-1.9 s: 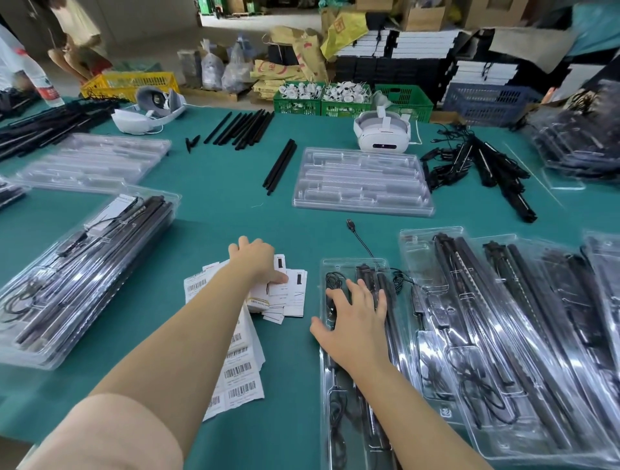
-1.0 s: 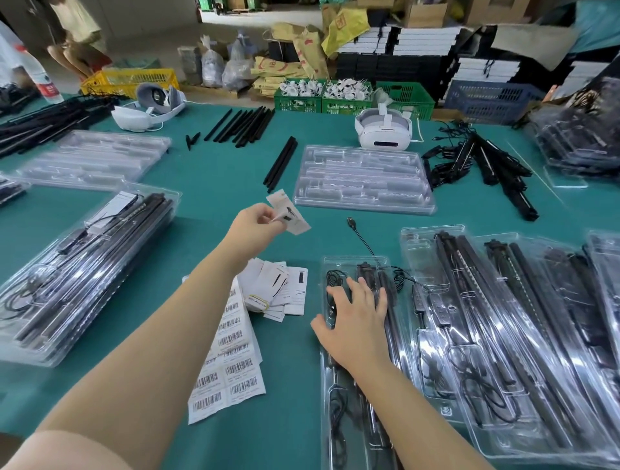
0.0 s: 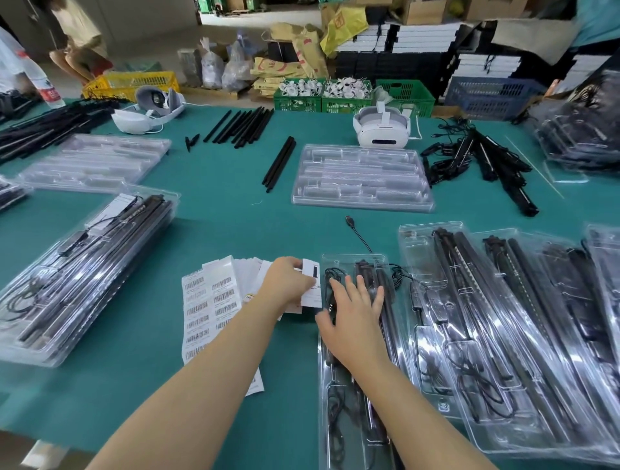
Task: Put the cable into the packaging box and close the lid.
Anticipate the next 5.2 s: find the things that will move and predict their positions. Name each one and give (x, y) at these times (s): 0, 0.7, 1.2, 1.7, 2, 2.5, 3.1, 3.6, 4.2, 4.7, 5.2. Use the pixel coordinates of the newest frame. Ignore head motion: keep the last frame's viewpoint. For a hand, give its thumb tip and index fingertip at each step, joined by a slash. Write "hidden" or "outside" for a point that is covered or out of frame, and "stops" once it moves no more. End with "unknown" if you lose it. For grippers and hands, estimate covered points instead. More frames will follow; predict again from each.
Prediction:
small white instruction card: (311, 283) (313, 281) (313, 278) (315, 280) (316, 282) (318, 280) (333, 284) (336, 286) (337, 286) (337, 286) (338, 276)
clear blister box with black rods: (364, 370) (364, 370) (364, 370) (364, 370) (364, 370) (364, 370) (364, 370) (364, 370) (364, 370) (363, 365) (364, 353)
left hand: (310, 281)/(310, 270) (310, 280)/(315, 267) (309, 279)/(317, 270) (312, 283)/(317, 273) (311, 280)/(317, 275) (309, 280)/(322, 276) (316, 280)/(336, 276) (327, 275)/(334, 275) (319, 274)/(318, 265) (344, 257)/(323, 261) (345, 250)/(338, 253)

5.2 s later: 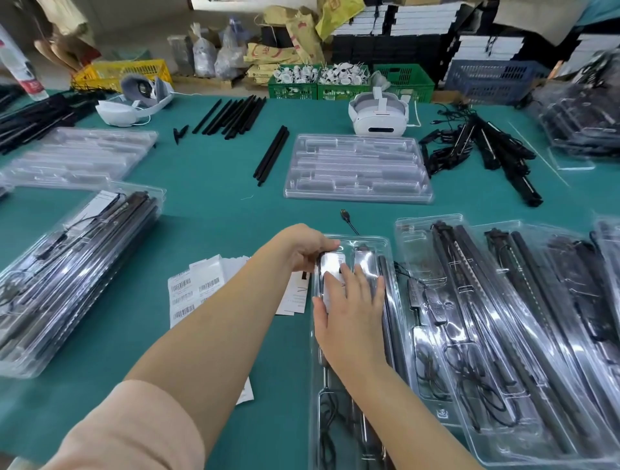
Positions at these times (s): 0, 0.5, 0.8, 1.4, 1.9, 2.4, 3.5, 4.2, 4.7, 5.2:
small white instruction card: (331, 274) (319, 262) (313, 259) (296, 242) (283, 234) hidden (338, 250) stops
clear blister box with black rods: (359, 357) (351, 345) (348, 344) (337, 318) (321, 309) (348, 295) (337, 313) stops
barcode label sheet: (197, 302) (197, 302) (197, 302) (197, 302) (197, 302) (197, 302) (203, 341) (149, 353) (155, 347) (176, 341)
small barcode sticker: hidden hidden hidden hidden hidden hidden hidden (239, 278) (250, 263) (263, 262)
left hand: (339, 247)/(332, 250) (324, 236)/(320, 236) (316, 232)/(315, 229) (294, 199)/(299, 204) (275, 187)/(281, 203) (321, 228)/(340, 252) (182, 286)/(173, 272) (213, 249)/(212, 243) (222, 268)/(232, 266) (239, 256)/(254, 270)
right hand: (320, 298)/(331, 277) (306, 291)/(316, 267) (300, 288)/(311, 264) (337, 288)/(341, 285) (345, 271)/(338, 286) (304, 294)/(314, 313) (355, 293)/(353, 285) (244, 279)/(259, 264) (253, 265)/(269, 259) (247, 268)/(265, 249)

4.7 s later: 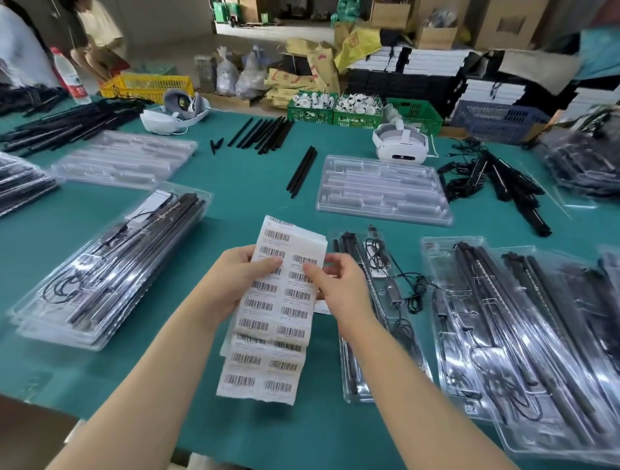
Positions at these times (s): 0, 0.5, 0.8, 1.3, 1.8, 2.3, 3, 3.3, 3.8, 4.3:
barcode label sheet: (274, 308) (292, 303) (292, 308) (296, 312) (294, 313) (297, 310) (294, 310) (295, 309) (292, 312) (291, 317)
small barcode sticker: (304, 262) (317, 261) (318, 263) (319, 266) (319, 269) (320, 267) (314, 268) (316, 271) (315, 272) (312, 275)
left hand: (282, 263)/(288, 263) (298, 253)/(307, 268) (301, 259)/(308, 272) (303, 261)/(311, 277) (300, 262)/(309, 274) (301, 260)/(310, 271) (294, 265)/(305, 271) (299, 266)/(307, 273) (296, 268)/(304, 274) (294, 271)/(301, 273)
right hand: (306, 263)/(318, 260) (304, 265)/(317, 250) (305, 265)/(308, 262) (315, 266)/(318, 288) (307, 271)/(315, 252) (316, 268)/(329, 255) (322, 272)/(325, 255) (324, 274)/(328, 265) (325, 272)/(329, 269) (321, 276)/(322, 277)

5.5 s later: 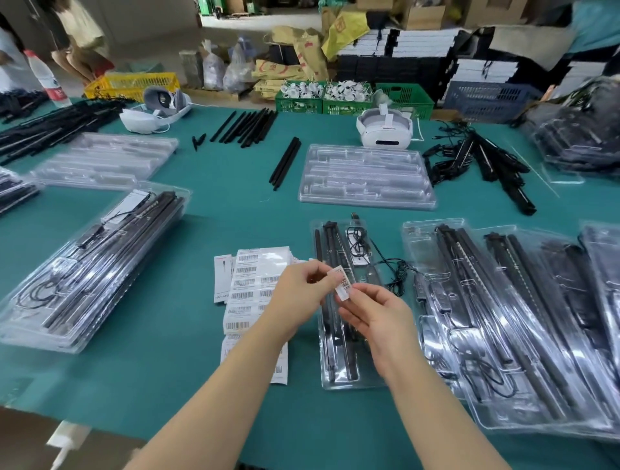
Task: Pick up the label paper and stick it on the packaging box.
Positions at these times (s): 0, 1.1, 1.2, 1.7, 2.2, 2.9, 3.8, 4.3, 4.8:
small white instruction card: (359, 246) (359, 246) (359, 246) (359, 246) (359, 246) (359, 246) (357, 230) (334, 207) (336, 179)
clear blister box with black rods: (355, 302) (355, 302) (355, 302) (355, 302) (355, 302) (355, 302) (357, 297) (330, 278) (299, 241)
small barcode sticker: (342, 283) (379, 336) (380, 336) (383, 341) (380, 339) (381, 341) hidden hidden hidden
left hand: (341, 273)/(340, 282) (381, 330)/(375, 333) (381, 332)/(375, 334) (381, 336)/(375, 336) (382, 342)/(376, 293) (383, 323)/(373, 306) (388, 282)/(362, 277) (303, 278)/(315, 253) (339, 316)/(311, 223)
right hand: (348, 291)/(350, 288) (391, 357)/(389, 321) (389, 356)/(390, 318) (385, 357)/(391, 323) (382, 358)/(387, 352) (382, 375)/(386, 373) (408, 280)/(391, 286) (369, 273)/(369, 271) (321, 236)/(312, 236)

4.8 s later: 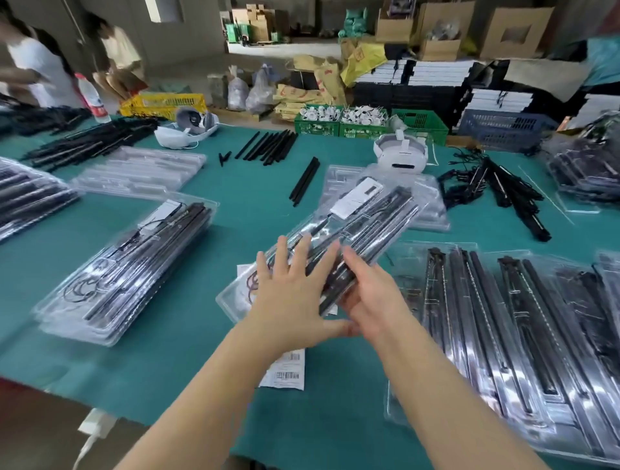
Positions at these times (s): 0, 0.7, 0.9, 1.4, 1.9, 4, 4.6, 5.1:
small white instruction card: (356, 198) (155, 180) (146, 207) (167, 206) stops
clear blister box with black rods: (325, 252) (125, 228) (125, 253) (136, 248) (144, 252) stops
clear blister box with black rods: (481, 339) (481, 339) (481, 339) (481, 339) (458, 342) (488, 303) (490, 320) (477, 319)
black USB cable: hidden hidden hidden hidden hidden (411, 254) (391, 275) (353, 215)
left hand: (358, 324)/(334, 237) (138, 261)/(140, 209) (140, 274)/(141, 231) (160, 272)/(158, 236) (378, 297)/(368, 281) (436, 330)/(438, 338) (388, 278)/(377, 269) (360, 230)/(374, 227)
right hand: (342, 249)/(333, 249) (382, 285)/(393, 270) (401, 299)/(415, 282) (408, 301)/(427, 278) (436, 308)/(476, 288) (519, 263)/(494, 262) (511, 289)/(483, 287) (502, 280)/(468, 279)

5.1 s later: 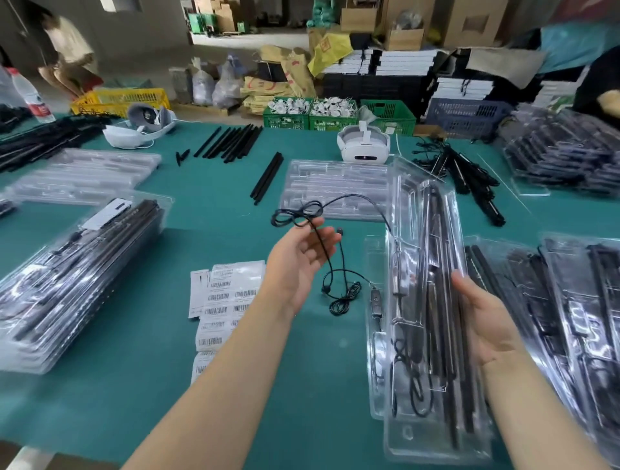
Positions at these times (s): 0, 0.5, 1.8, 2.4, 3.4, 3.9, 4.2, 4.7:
clear blister box with black rods: (432, 310) (396, 340) (397, 352) stops
black USB cable: (302, 213) (312, 221) (374, 291) (362, 297) (360, 291) (357, 293) (354, 282) (357, 284)
left hand: (310, 229)/(324, 225) (297, 224)/(306, 214) (334, 265)/(335, 269) (340, 286)/(359, 277) (330, 312)/(338, 303) (341, 288)/(344, 291) (342, 285)/(354, 289) (332, 295)/(349, 285)
right hand: (447, 272)/(419, 272) (399, 297)/(417, 286) (373, 273)/(356, 294) (360, 282)/(350, 282) (358, 277)/(353, 282) (354, 284)/(349, 286) (350, 284)/(342, 280) (353, 277)/(346, 283)

